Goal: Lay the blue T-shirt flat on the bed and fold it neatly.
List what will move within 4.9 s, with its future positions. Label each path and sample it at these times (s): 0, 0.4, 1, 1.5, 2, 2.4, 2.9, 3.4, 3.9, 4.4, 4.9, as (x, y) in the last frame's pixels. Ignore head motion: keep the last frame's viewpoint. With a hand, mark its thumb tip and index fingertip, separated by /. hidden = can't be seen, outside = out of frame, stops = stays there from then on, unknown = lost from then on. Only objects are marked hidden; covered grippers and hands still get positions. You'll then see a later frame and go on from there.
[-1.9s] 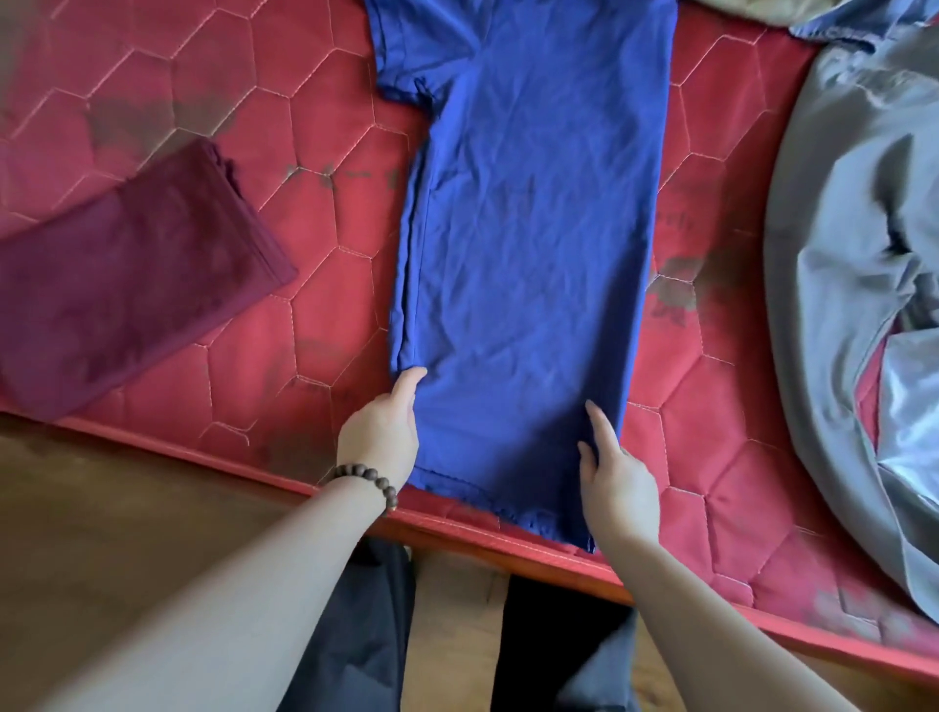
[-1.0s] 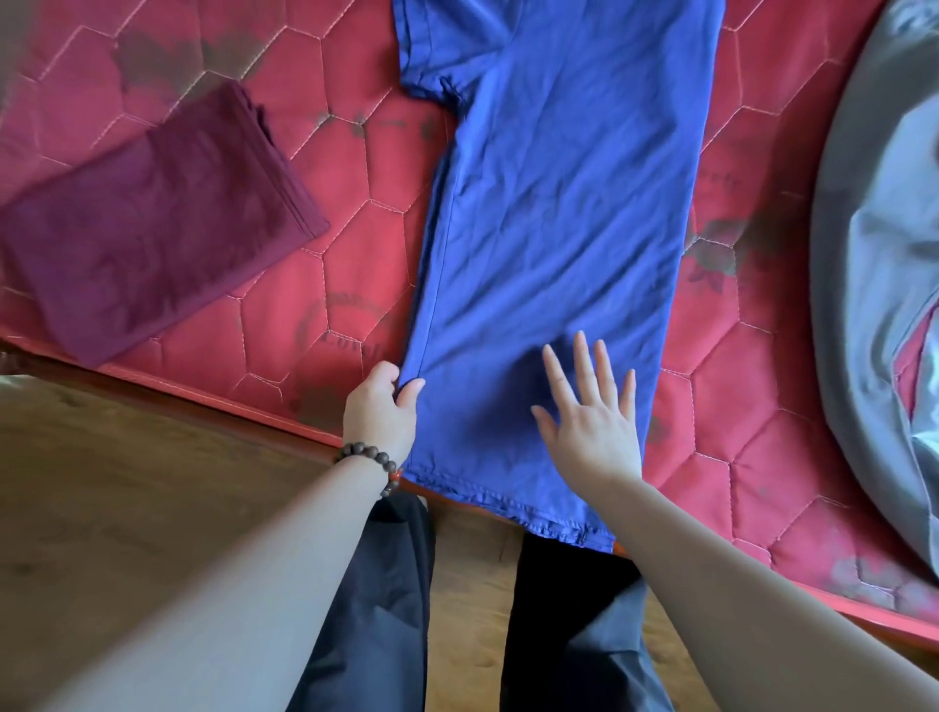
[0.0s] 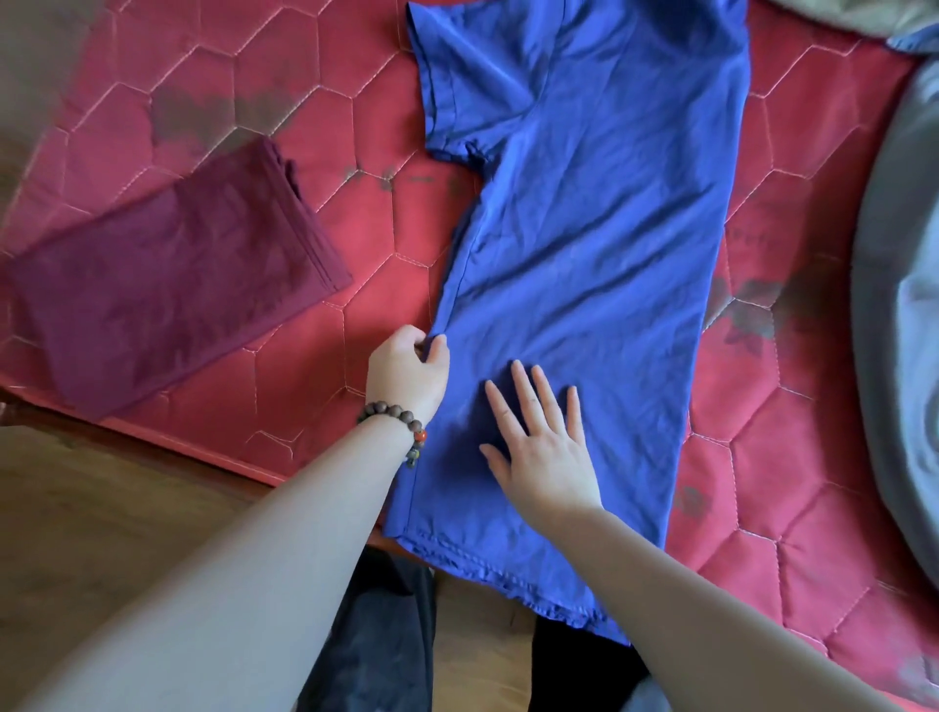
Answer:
blue T-shirt: (594, 279) (589, 275) (586, 284) (586, 284) (586, 284) (597, 253) (615, 214) (615, 214) (615, 214) (609, 194) (608, 195)
left hand: (435, 334)/(427, 355) (437, 285)/(433, 289) (508, 389)/(493, 324) (582, 239)/(581, 189) (574, 226)/(576, 168) (572, 230)/(578, 163) (573, 225)/(575, 166) (575, 222)/(576, 164) (574, 227)/(566, 161) (574, 233)/(566, 169) (571, 224)/(565, 159)
right hand: (488, 439)/(495, 379) (509, 415)/(518, 357) (570, 502)/(620, 450) (583, 295)/(599, 244) (713, 82)/(766, 54) outside (642, 68)/(658, 15) (638, 78)/(672, 24) (608, 66)/(621, 18) (440, 49)/(427, 28) (586, 40)/(572, 27)

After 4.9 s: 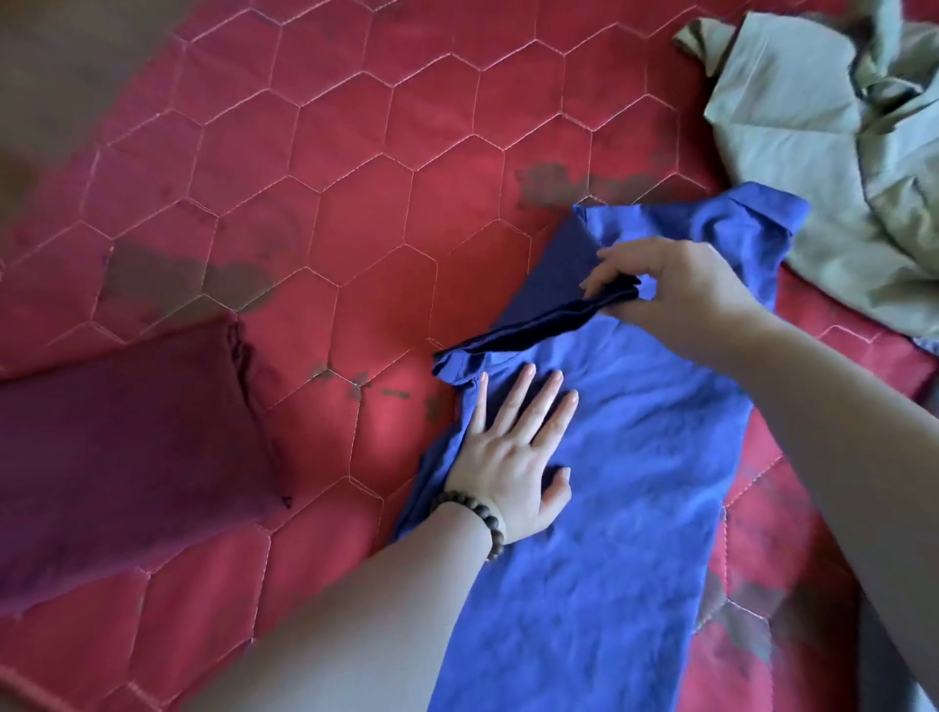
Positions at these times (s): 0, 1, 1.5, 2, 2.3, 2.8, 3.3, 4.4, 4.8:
left hand: (556, 473)/(562, 394) (564, 445)/(533, 377) (555, 457)/(541, 368) (549, 453)/(532, 375) (549, 452)/(538, 368) stops
right hand: (601, 307)/(587, 296) (534, 346)/(533, 297) (542, 268)/(553, 213) (548, 330)/(556, 275) (581, 245)/(591, 198) (659, 279)/(695, 230) (682, 260)/(726, 216) (531, 319)/(536, 262) (592, 353)/(623, 296)

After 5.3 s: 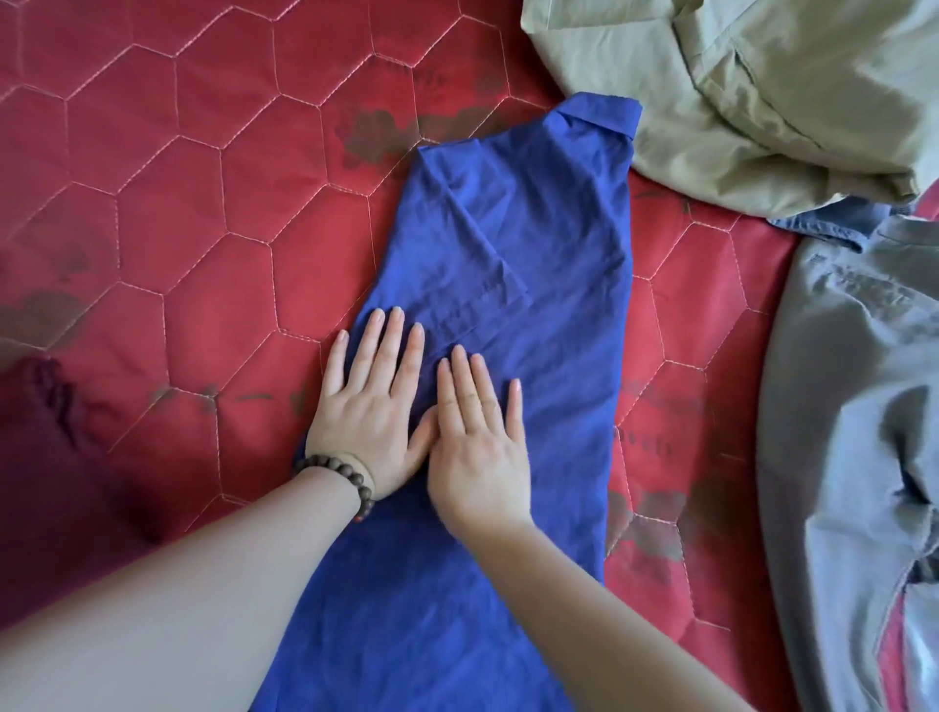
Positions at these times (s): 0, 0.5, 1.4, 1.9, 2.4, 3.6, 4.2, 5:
blue T-shirt: (477, 426) (477, 426) (477, 426) (455, 563) (464, 509) (476, 423) (467, 501) (450, 600)
left hand: (430, 403)/(409, 330) (431, 504)/(439, 430) outside outside (320, 632)/(314, 627) (275, 380)/(311, 430) (291, 632)/(283, 650) (326, 449)/(332, 446)
right hand: (444, 423)/(449, 363) (482, 526)/(493, 460) outside outside (555, 642)/(555, 651) (629, 425)/(608, 463) (589, 665)/(592, 667) (585, 465)/(577, 459)

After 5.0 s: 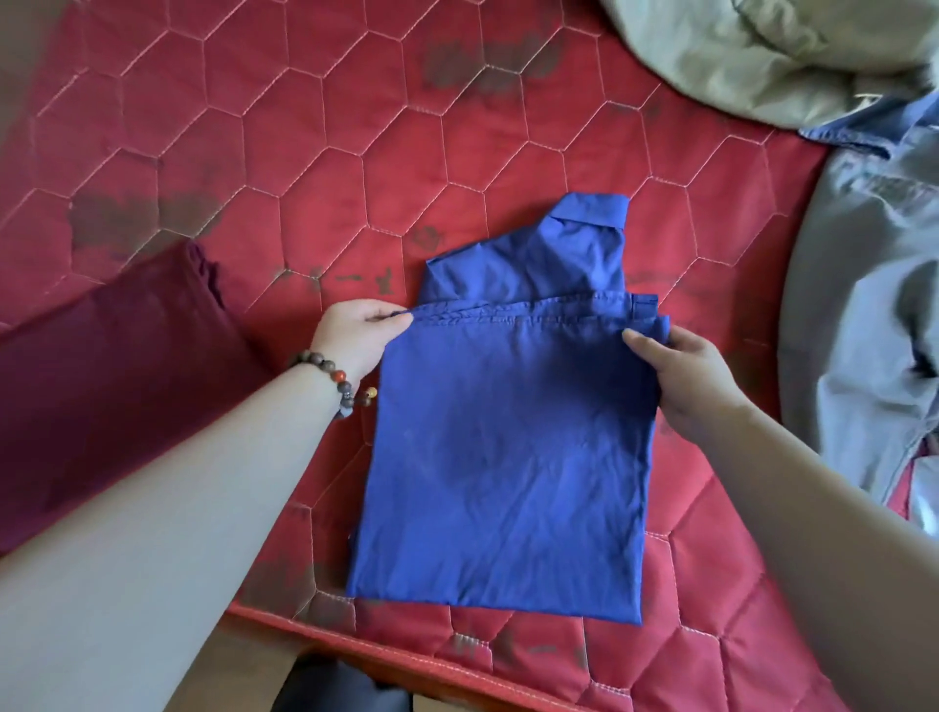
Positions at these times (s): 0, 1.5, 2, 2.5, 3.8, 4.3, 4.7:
blue T-shirt: (511, 426) (520, 353) (520, 353) (588, 399) (583, 260) (531, 380) (539, 393)
left hand: (408, 318)/(413, 317) (536, 324)/(520, 262) (653, 344)/(678, 312) (563, 312)/(512, 285) (434, 306)/(446, 312) (407, 393)/(384, 329) (412, 332)/(405, 275)
right hand: (623, 336)/(616, 331) (565, 243)/(582, 196) (570, 419)/(628, 400) (664, 340)/(700, 343) (646, 399)/(634, 387) (516, 479)/(517, 433) (601, 342)/(606, 268)

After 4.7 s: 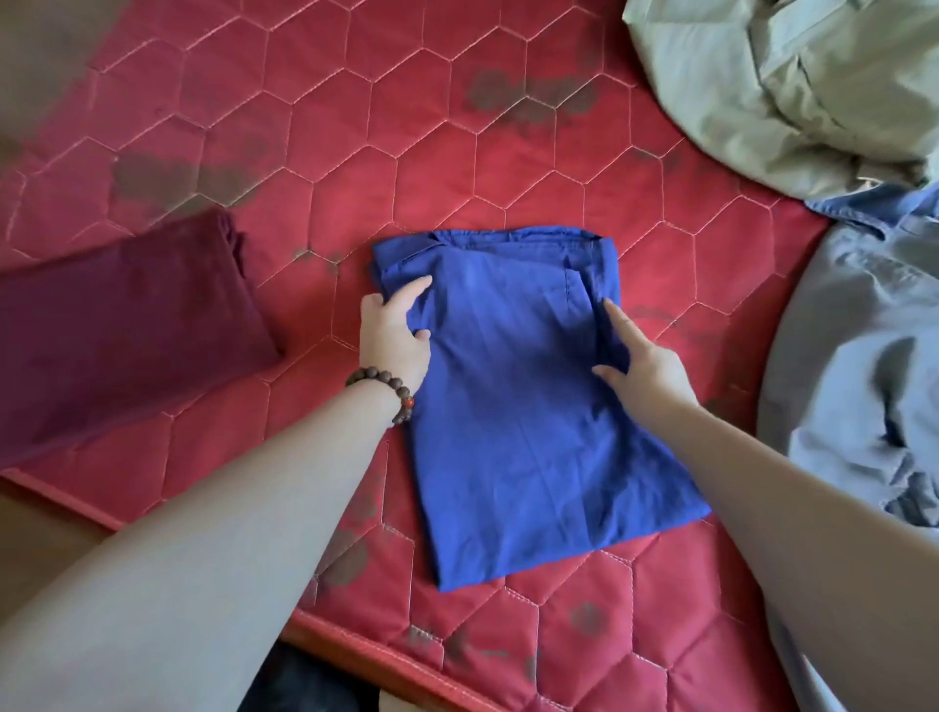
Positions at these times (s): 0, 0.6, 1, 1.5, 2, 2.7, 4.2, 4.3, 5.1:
blue T-shirt: (528, 404) (529, 391) (529, 391) (529, 391) (529, 391) (533, 392) (528, 338) (528, 338) (439, 359)
left hand: (417, 329)/(420, 274) (512, 271)/(515, 222) (517, 296)/(515, 240) (476, 421)/(481, 376) (468, 454)/(469, 389) (403, 403)/(450, 390) (484, 321)/(482, 265) (483, 312)/(471, 258) (314, 343)/(303, 298)
right hand: (594, 367)/(608, 298) (543, 295)/(541, 244) (569, 321)/(597, 279) (517, 418)/(512, 369) (590, 499)/(605, 446) (657, 492)/(590, 454) (552, 339)/(574, 298) (583, 346)/(612, 308) (512, 341)/(523, 297)

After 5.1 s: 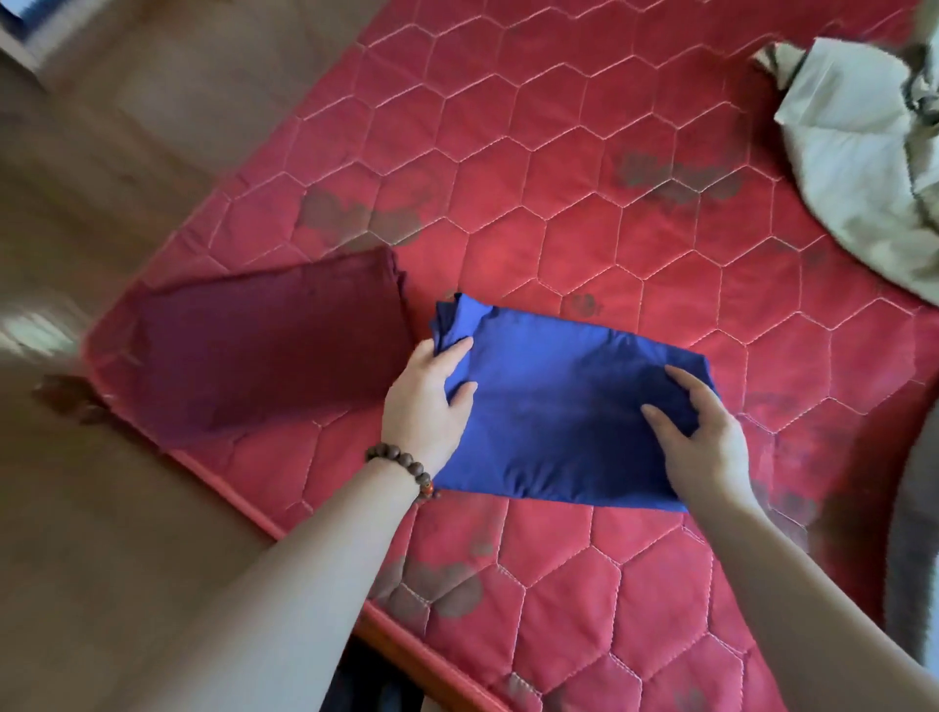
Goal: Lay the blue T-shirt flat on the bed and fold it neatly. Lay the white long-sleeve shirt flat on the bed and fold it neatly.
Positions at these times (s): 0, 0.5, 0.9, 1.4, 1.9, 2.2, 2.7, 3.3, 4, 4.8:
blue T-shirt: (565, 411) (292, 343) (300, 347) (315, 341) stops
left hand: (467, 383)/(463, 340) (176, 354)/(159, 317) (176, 366)/(165, 327) (250, 352)/(226, 303) (269, 362)/(236, 308) (265, 358)/(232, 301) (525, 463)/(507, 392) outside outside outside
right hand: (649, 408)/(664, 368) (351, 310)/(364, 264) (358, 330)/(349, 278) (248, 353)/(234, 306) (327, 343)/(348, 291) (336, 341)/(345, 288) (617, 493)/(621, 431) outside outside unknown

